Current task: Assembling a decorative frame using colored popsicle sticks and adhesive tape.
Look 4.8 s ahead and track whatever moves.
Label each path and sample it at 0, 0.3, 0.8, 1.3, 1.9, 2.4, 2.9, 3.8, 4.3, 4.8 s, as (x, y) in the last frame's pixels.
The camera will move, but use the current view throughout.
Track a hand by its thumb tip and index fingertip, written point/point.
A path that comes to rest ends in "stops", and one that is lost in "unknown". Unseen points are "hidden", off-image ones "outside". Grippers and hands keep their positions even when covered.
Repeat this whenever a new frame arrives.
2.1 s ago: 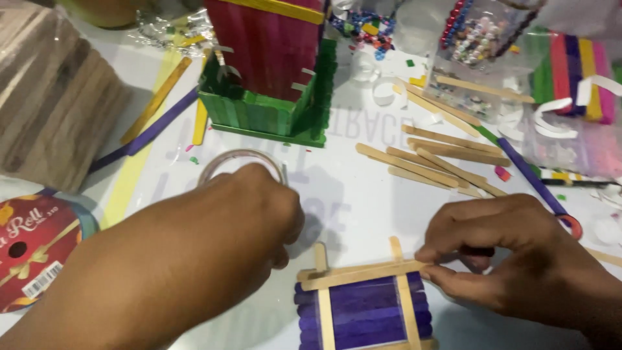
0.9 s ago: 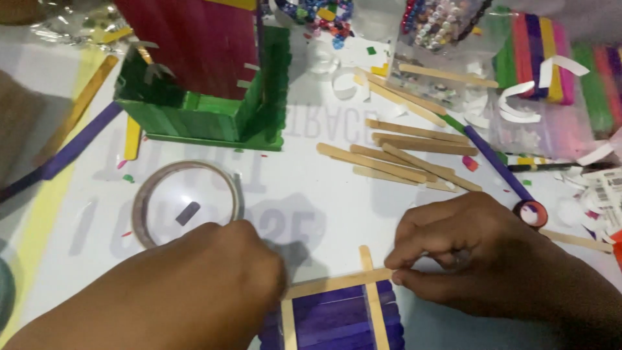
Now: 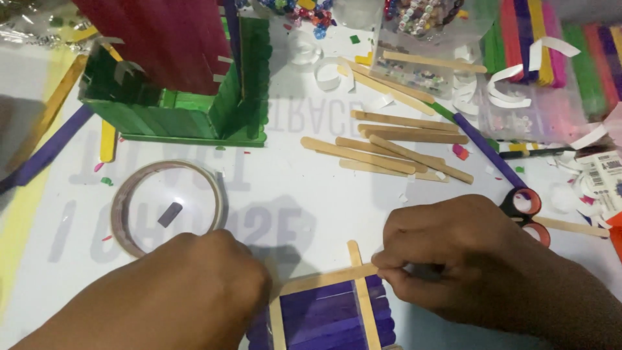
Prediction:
purple popsicle-stick frame: (321, 315) (321, 315) (321, 315) (321, 315) (321, 315) (321, 315) (321, 315) (370, 195) (371, 204) (378, 209)
plain wooden popsicle stick: (323, 279) (321, 279) (319, 280) (321, 281) (323, 281) (323, 280) (317, 287) (381, 165) (387, 178) (387, 202)
left hand: (237, 312)/(221, 328) (217, 313)/(223, 321) (228, 317)/(215, 329) (203, 284)/(204, 300) (258, 295)/(257, 311) (270, 301)/(265, 311) (209, 289)/(211, 290) (272, 196)/(304, 162) (316, 209)/(320, 194) (335, 239)/(326, 208)
right hand: (383, 265)/(398, 280) (382, 270)/(383, 273) (392, 276)/(385, 269) (389, 275)/(378, 266) (383, 276)/(368, 276) (379, 280)/(363, 290) (401, 291)/(381, 257) (461, 168)/(471, 144) (452, 190)/(474, 164) (446, 215)/(455, 168)

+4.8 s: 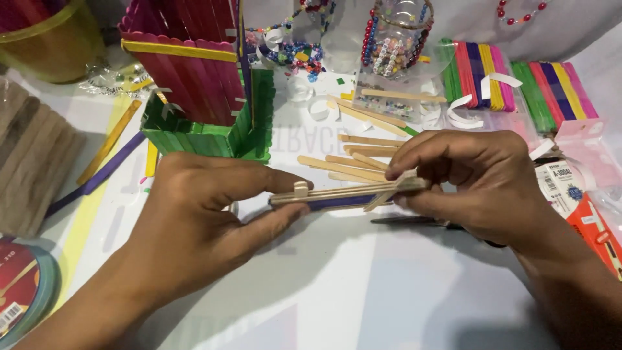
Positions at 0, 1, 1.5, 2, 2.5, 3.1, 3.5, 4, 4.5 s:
purple popsicle-stick frame: (345, 200) (356, 204) (356, 219) (355, 192) (340, 204) (340, 193) (334, 237) (317, 247) (292, 255)
plain wooden popsicle stick: (348, 192) (359, 222) (360, 233) (358, 202) (339, 166) (340, 155) (325, 200) (291, 233) (261, 250)
left hand: (302, 206)/(297, 188) (324, 244)/(322, 220) (335, 248)/(330, 232) (308, 215)/(302, 197) (300, 179)/(297, 181) (309, 210)/(314, 176) (291, 172)/(276, 136) (316, 241)/(301, 238) (271, 213)/(251, 218)
right hand: (395, 203)/(396, 168) (383, 227)/(400, 208) (375, 232)/(388, 220) (412, 209)/(411, 194) (387, 211)/(362, 173) (379, 204)/(368, 164) (372, 222)/(360, 179) (372, 213)/(351, 169) (398, 160)/(396, 129)

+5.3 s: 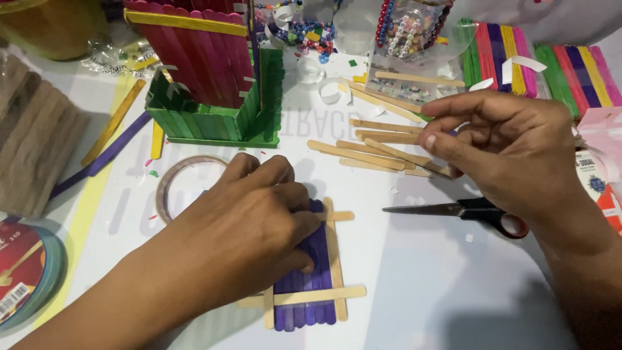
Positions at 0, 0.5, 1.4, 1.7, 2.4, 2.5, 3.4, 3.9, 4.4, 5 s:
purple popsicle-stick frame: (303, 264) (310, 275) (310, 285) (314, 291) (316, 271) stops
plain wooden popsicle stick: (269, 287) (280, 305) (279, 315) (287, 319) (309, 303) stops
plain wooden popsicle stick: (356, 156) (366, 157) (360, 153) (370, 149) (349, 185) (351, 185) (310, 221) (313, 233) (315, 233) (319, 237)
left hand: (307, 260)/(292, 236) (293, 229)/(264, 235) (284, 244)/(271, 224) (283, 243)/(306, 242) (232, 194)/(239, 204) (231, 191)/(230, 197) (252, 220)/(238, 248) (240, 224)/(241, 250) (219, 232)/(233, 254) (212, 238)/(231, 265)
right hand: (423, 137)/(427, 112) (403, 168)/(400, 156) (398, 172)/(407, 163) (409, 171)/(409, 164) (391, 194)/(391, 175) (394, 193)/(392, 170) (358, 227)/(361, 228) (366, 255)/(362, 239) (370, 245)/(368, 244) (381, 229)/(365, 226)

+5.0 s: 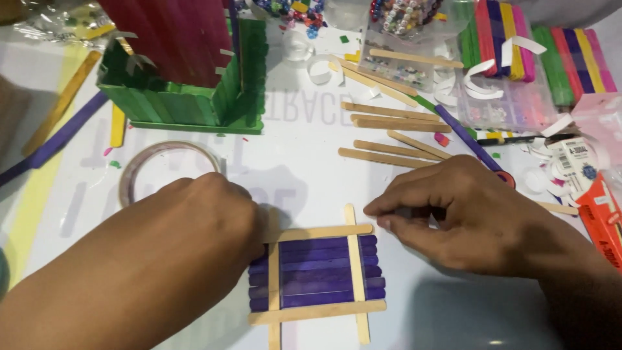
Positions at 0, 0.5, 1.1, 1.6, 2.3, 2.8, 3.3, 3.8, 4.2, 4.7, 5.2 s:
purple popsicle-stick frame: (316, 273) (316, 273) (316, 273) (316, 273) (335, 250) (330, 249) (330, 255) (327, 254) (325, 260) stops
plain wooden popsicle stick: (318, 311) (318, 311) (318, 311) (318, 311) (340, 286) (335, 286) (333, 293) (332, 292) (328, 297) stops
plain wooden popsicle stick: (313, 233) (317, 232) (314, 229) (320, 223) (328, 201) (396, 86) (376, 77) stops
plain wooden popsicle stick: (397, 151) (397, 151) (397, 151) (397, 151) (397, 151) (397, 151) (406, 148) (395, 125) (382, 149) (345, 195) (327, 212)
left hand: (190, 240)/(214, 269) (192, 240)/(213, 272) (195, 244)/(212, 273) (237, 238)/(234, 254) (270, 251)/(249, 241) (254, 249)/(248, 249) (246, 251)/(252, 257) (262, 244)/(228, 240) (282, 194)/(301, 157) (259, 207)/(249, 231) (222, 233)/(231, 256)
right hand: (382, 225)/(363, 221) (373, 230)/(366, 231) (369, 229)/(365, 226) (376, 210)/(374, 216) (383, 193)/(385, 204) (451, 105)/(448, 107) (431, 160)/(435, 169) (423, 158)/(414, 139) (414, 185)/(404, 171) (389, 213)/(381, 193) (374, 214)/(369, 206)

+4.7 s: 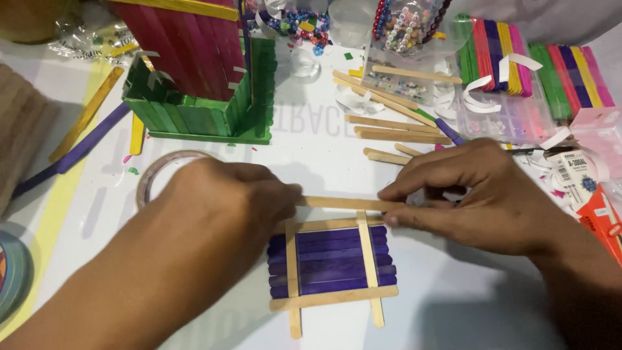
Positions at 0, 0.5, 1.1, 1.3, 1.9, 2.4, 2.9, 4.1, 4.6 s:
plain wooden popsicle stick: (345, 203) (328, 219) (323, 226) (326, 224) (333, 222) (317, 232) stops
left hand: (265, 213)/(255, 236) (229, 238)/(238, 259) (232, 233)/(229, 258) (234, 232)/(229, 256) (275, 219)/(242, 252) (224, 242)/(238, 265) (228, 237)/(235, 261) (221, 240)/(225, 271) (202, 243)/(221, 270)
right hand: (388, 221)/(381, 202) (374, 222)/(369, 215) (375, 225)/(369, 219) (381, 226)/(368, 216) (383, 227)/(378, 224) (373, 233)/(363, 228) (368, 233)/(362, 228) (378, 230)/(367, 221) (375, 232)/(365, 224)

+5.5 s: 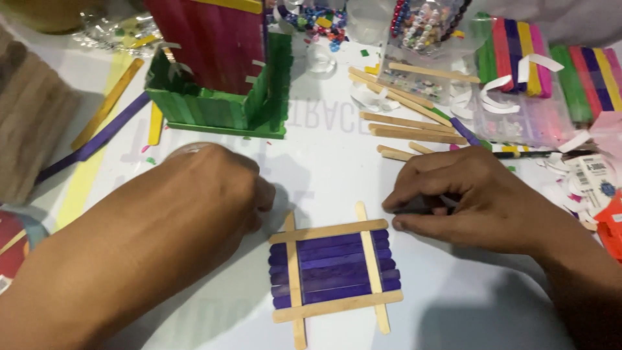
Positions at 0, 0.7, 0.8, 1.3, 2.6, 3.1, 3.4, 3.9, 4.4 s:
left hand: (230, 217)/(215, 240) (243, 221)/(224, 238) (241, 222)/(225, 239) (237, 214)/(223, 231) (182, 86)/(211, 76) (253, 200)/(236, 217) (267, 237)/(249, 235) (262, 227)/(237, 243) (263, 226)/(229, 245)
right hand: (392, 223)/(380, 209) (390, 226)/(376, 215) (390, 226)/(376, 215) (390, 228)/(378, 216) (411, 189)/(395, 191) (398, 214)/(390, 211) (393, 223)/(384, 220) (391, 225)/(380, 220) (386, 225)/(378, 222)

